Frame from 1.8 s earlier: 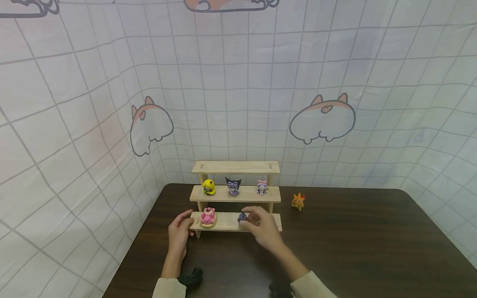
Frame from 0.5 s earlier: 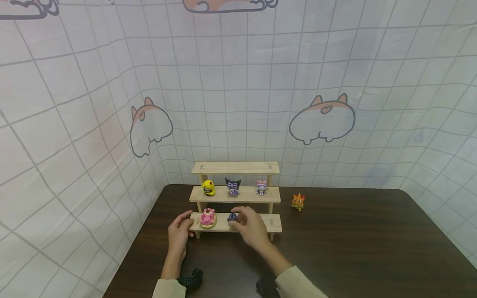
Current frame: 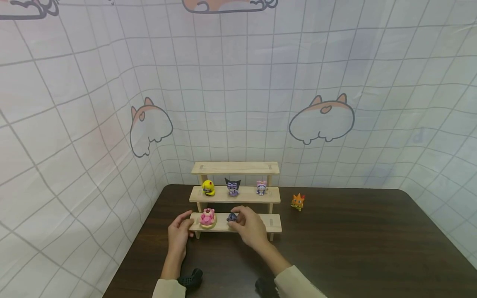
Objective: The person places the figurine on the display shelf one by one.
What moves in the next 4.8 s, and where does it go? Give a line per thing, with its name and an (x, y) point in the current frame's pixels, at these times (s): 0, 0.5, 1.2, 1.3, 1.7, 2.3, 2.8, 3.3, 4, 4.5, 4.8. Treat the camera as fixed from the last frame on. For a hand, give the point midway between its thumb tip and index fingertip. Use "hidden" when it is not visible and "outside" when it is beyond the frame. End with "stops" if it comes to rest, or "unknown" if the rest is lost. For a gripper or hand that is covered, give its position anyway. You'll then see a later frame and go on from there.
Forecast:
right hand: (229, 214) (230, 215) (230, 214) (230, 214) (232, 215) (244, 217) (251, 219) (268, 215) (297, 195) stops

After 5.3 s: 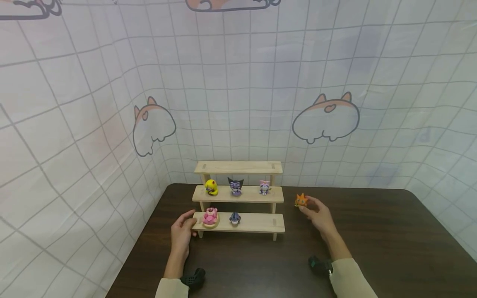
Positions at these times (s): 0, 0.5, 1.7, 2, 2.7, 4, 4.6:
orange and yellow spiky figurine: (301, 201) (301, 201) (302, 202) (302, 202) (303, 202) (300, 196) (276, 206)
right hand: (300, 199) (298, 199) (299, 200) (299, 200) (301, 200) (298, 195) (275, 205)

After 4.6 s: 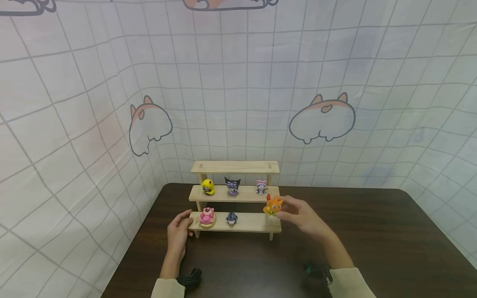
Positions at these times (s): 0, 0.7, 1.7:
orange and yellow spiky figurine: (273, 206) (262, 217) (261, 217)
right hand: (272, 204) (261, 215) (260, 214)

